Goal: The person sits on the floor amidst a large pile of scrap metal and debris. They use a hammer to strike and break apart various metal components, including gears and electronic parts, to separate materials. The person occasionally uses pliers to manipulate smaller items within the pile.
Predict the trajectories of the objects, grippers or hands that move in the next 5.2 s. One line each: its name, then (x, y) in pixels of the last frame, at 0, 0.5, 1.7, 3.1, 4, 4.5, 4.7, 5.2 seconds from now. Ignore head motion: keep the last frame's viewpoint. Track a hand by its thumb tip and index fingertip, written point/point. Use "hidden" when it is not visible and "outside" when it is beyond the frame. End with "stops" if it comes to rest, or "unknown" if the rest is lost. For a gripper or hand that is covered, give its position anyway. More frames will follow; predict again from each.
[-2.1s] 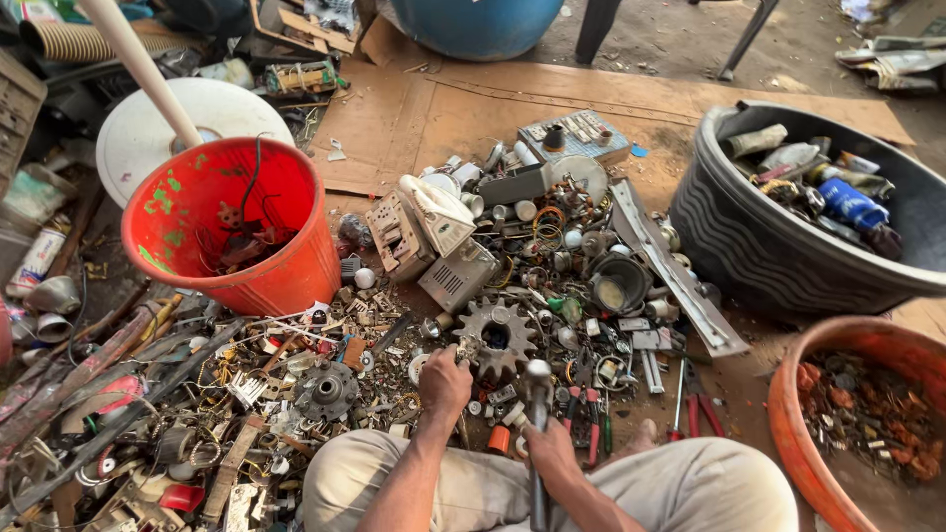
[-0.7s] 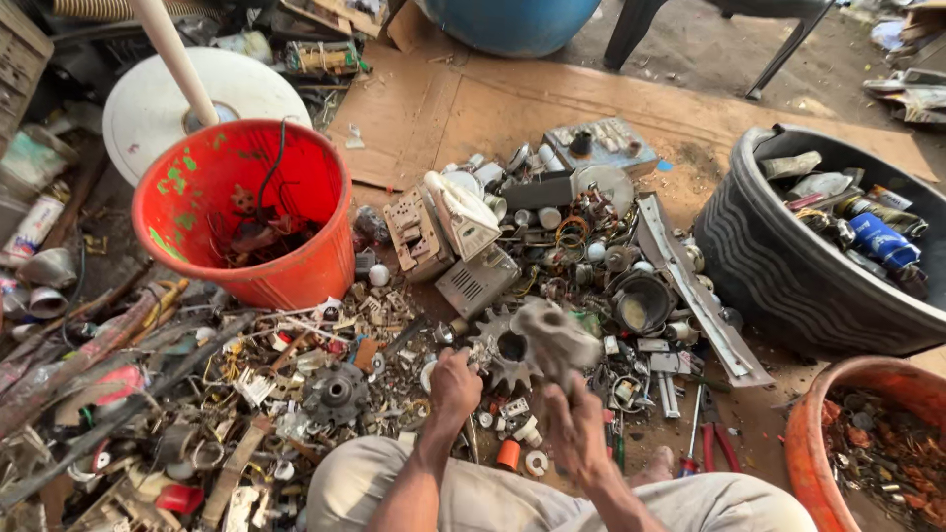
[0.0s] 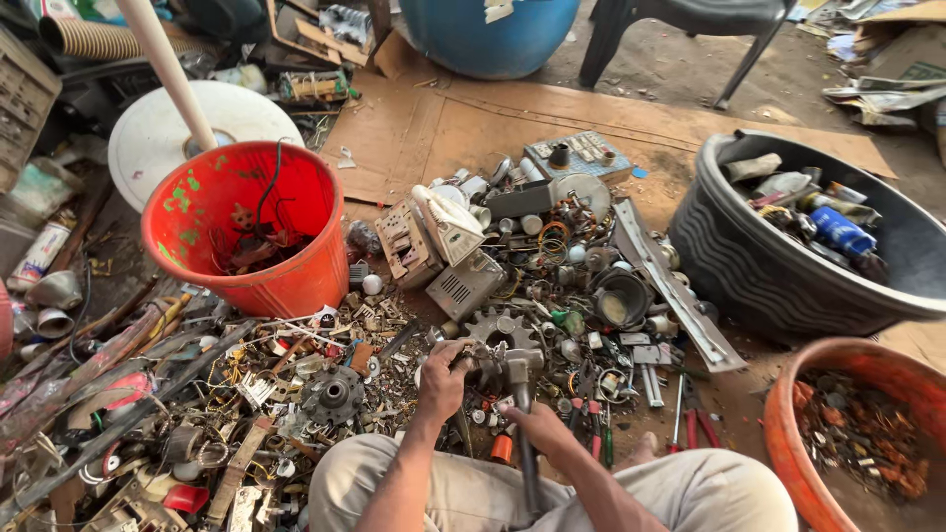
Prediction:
metal hammer: (522, 406) (530, 411) (530, 411) (531, 405) (539, 345) (526, 347) (542, 361) (575, 379)
small metal and plastic component: (470, 355) (502, 401) (513, 417) (471, 356) (464, 365) stops
left hand: (470, 360)/(470, 340) (494, 403)/(494, 391) (508, 418)/(518, 419) (466, 360)/(462, 356) stops
right hand: (505, 406)/(518, 419) (517, 416)/(514, 434) (513, 428)/(511, 452) (529, 401)/(521, 418) (534, 378)/(532, 387) (525, 374)/(528, 379) (522, 375)/(523, 370) (522, 383)/(525, 387)

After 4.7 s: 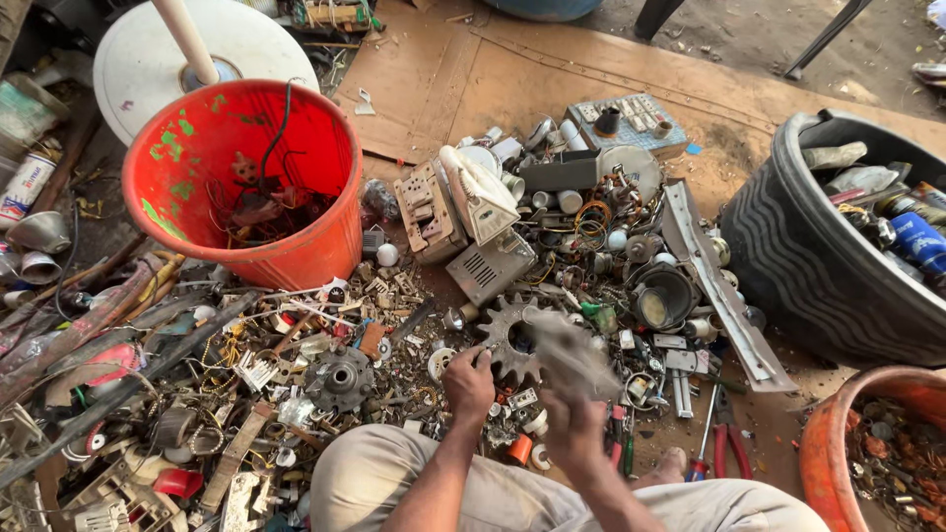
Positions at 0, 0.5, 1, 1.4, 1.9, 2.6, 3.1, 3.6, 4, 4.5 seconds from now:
metal hammer: (573, 372) (608, 395) (554, 358) (546, 357) (538, 356) (549, 362) (538, 361) (542, 361) (550, 402) (572, 439)
small metal and plastic component: (482, 355) (482, 354) (482, 354) (485, 356) (488, 347) (487, 354) (484, 352) (485, 350) (472, 341) (461, 340)
left hand: (486, 354)/(480, 350) (484, 352)/(479, 350) (483, 355)/(479, 349) (482, 356)/(482, 350) (484, 357)/(483, 349) (482, 351)/(479, 344) (479, 349)/(480, 350) (482, 349)/(481, 346) (474, 342)/(476, 336) (469, 335)/(473, 331)
right hand: (549, 384)/(549, 376) (547, 391)/(549, 393) (542, 386)/(549, 388) (543, 385)/(549, 398) (536, 386)/(544, 398) (540, 385)/(550, 402) (530, 381)/(545, 393) (537, 381)/(537, 397) (536, 400)/(547, 408) (504, 353)/(494, 345)

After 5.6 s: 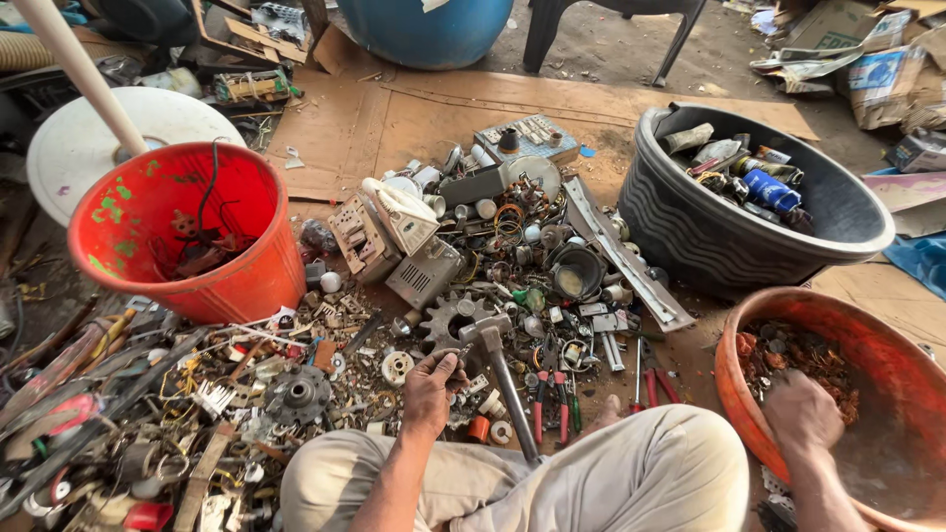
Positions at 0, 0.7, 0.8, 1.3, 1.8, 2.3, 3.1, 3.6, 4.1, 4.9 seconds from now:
metal hammer: (506, 384) (506, 384) (506, 384) (506, 384) (506, 384) (506, 384) (506, 384) (506, 384) (506, 384) (499, 365)
small metal and plastic component: (451, 364) (475, 416) (474, 420) (468, 434) (461, 431) (427, 411) (492, 405) (488, 402) (484, 399) (437, 347)
left hand: (450, 356)/(457, 353) (464, 398)/(472, 393) (465, 400)/(474, 394) (469, 406)/(478, 398) (454, 404)/(466, 400) (423, 386)/(428, 386) (469, 404)/(463, 377) (454, 401)/(446, 381) (450, 405)/(464, 388) (427, 349)/(427, 348)
right hand: (775, 372)/(777, 367) (492, 378)/(484, 383) (488, 382)/(486, 386) (482, 392)/(481, 394) (499, 379)/(492, 393) (687, 335)/(677, 342) (516, 408)/(512, 392) (737, 366)/(736, 357) (508, 394)/(505, 378) (492, 372)/(497, 380)

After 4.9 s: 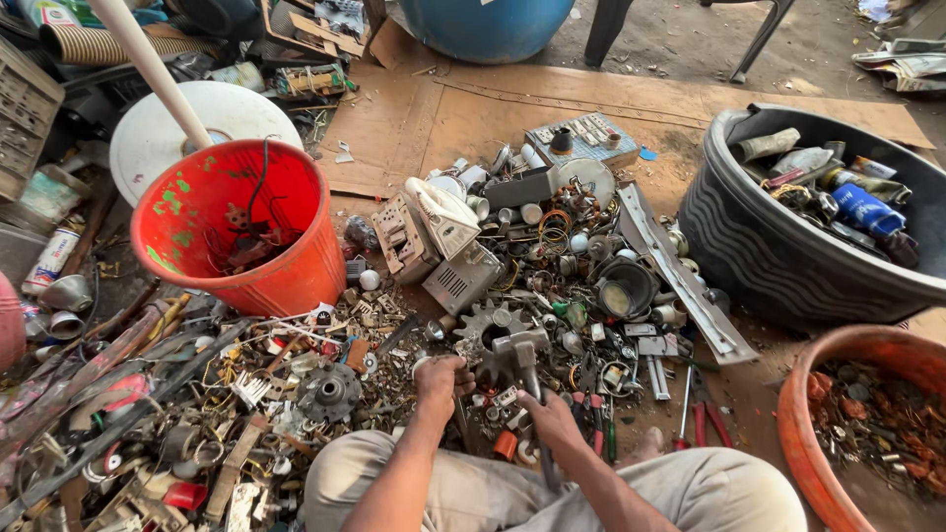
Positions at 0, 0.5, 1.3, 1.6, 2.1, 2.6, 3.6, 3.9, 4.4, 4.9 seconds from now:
metal hammer: (532, 387) (532, 357) (504, 365) (521, 359) (510, 363) (494, 376) (515, 349) (612, 408) (534, 338) (504, 379)
left hand: (460, 359)/(460, 357) (466, 358)/(465, 357) (466, 363)/(466, 364) (464, 354)/(462, 358) (436, 339)/(443, 349) (365, 345)/(362, 337) (380, 350)/(395, 343) (381, 354)/(397, 346) (377, 352)/(392, 344) (407, 354)/(412, 358)
right hand: (525, 391)/(530, 399) (526, 391)/(542, 360) (510, 400)/(523, 372) (516, 392)/(528, 366) (512, 389)/(522, 375) (501, 403)/(515, 397) (522, 379)/(527, 381) (532, 391)/(526, 390) (522, 384)/(526, 389) (512, 405)/(526, 407)

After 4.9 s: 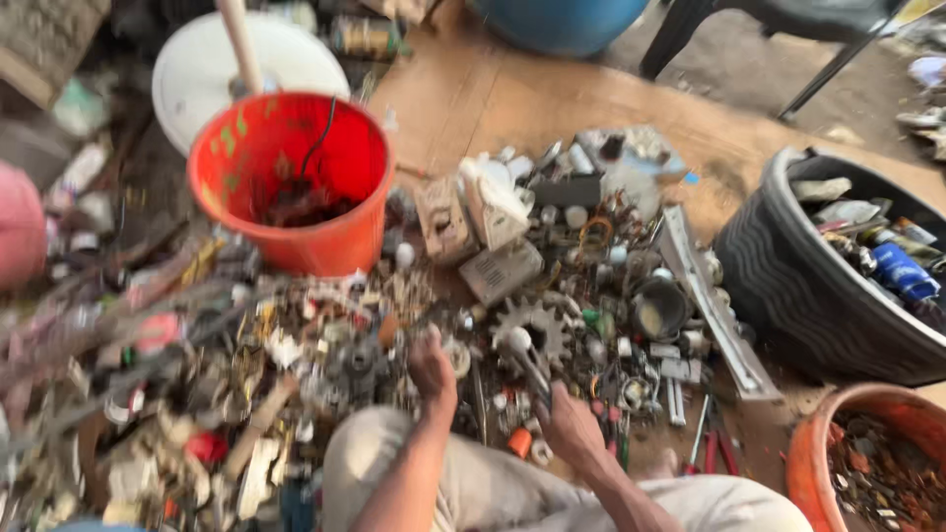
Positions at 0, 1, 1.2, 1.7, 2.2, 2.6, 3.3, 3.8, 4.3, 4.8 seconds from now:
metal hammer: (534, 374) (554, 428) (554, 428) (554, 409) (567, 359) (542, 360) (572, 345) (554, 364) (543, 364) (534, 369)
small metal and plastic component: (518, 358) (543, 384) (547, 385) (519, 351) (509, 337) (501, 334) (503, 336) (502, 342) (503, 329) (501, 337)
left hand: (435, 333)/(438, 338) (530, 376)/(536, 381) (527, 373)/(539, 382) (506, 352)/(513, 355) (497, 348)/(493, 351) stops
right hand: (537, 401)/(549, 405) (550, 385)/(548, 370) (553, 380)/(543, 372) (564, 366)/(565, 355) (557, 384)/(561, 375) (540, 381)/(549, 371) (564, 375)/(566, 374) (555, 388)/(567, 372) (545, 387)/(556, 378) (542, 383)/(550, 383)

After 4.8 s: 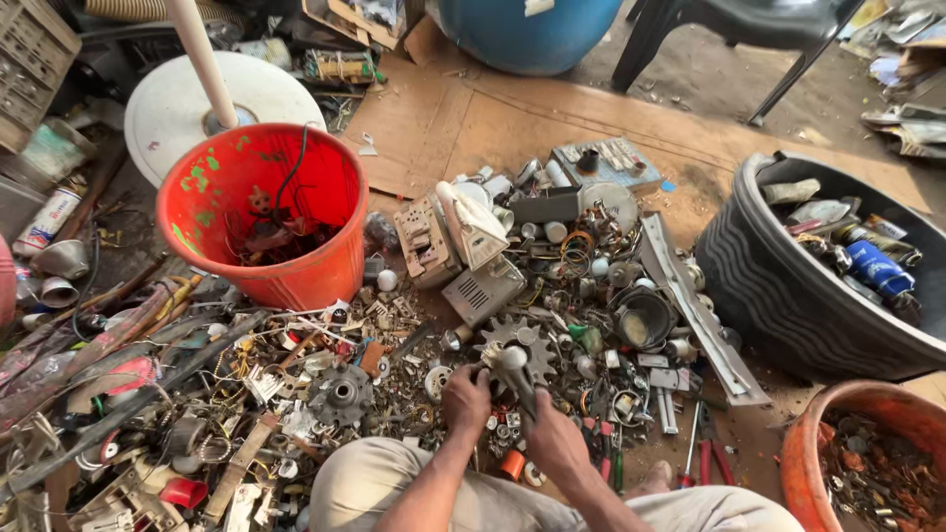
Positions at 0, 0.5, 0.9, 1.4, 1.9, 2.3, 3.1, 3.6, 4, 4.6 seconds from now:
metal hammer: (522, 387) (656, 425) (542, 406) (531, 412) (533, 408) (535, 405) (538, 417) (534, 419) (550, 379) (565, 360)
small metal and plastic component: (489, 356) (491, 355) (479, 372) (478, 368) (476, 364) (475, 360) (512, 437) (475, 364) stops
left hand: (485, 372)/(479, 370) (486, 370)/(479, 372) (485, 369)/(478, 370) (472, 364)/(470, 365) (505, 326)/(502, 322) (475, 358)/(483, 355) (506, 436)/(512, 425) (471, 366)/(472, 357) (480, 369)/(480, 363) (480, 368)/(478, 362)
right hand: (531, 401)/(539, 401) (555, 405)/(553, 402) (538, 423)/(550, 416) (518, 421)/(524, 432) (524, 424)/(533, 423) (532, 399)/(551, 383) (518, 453)/(510, 437) (529, 420)/(531, 424) (541, 408)/(543, 409) (553, 400)/(552, 393)

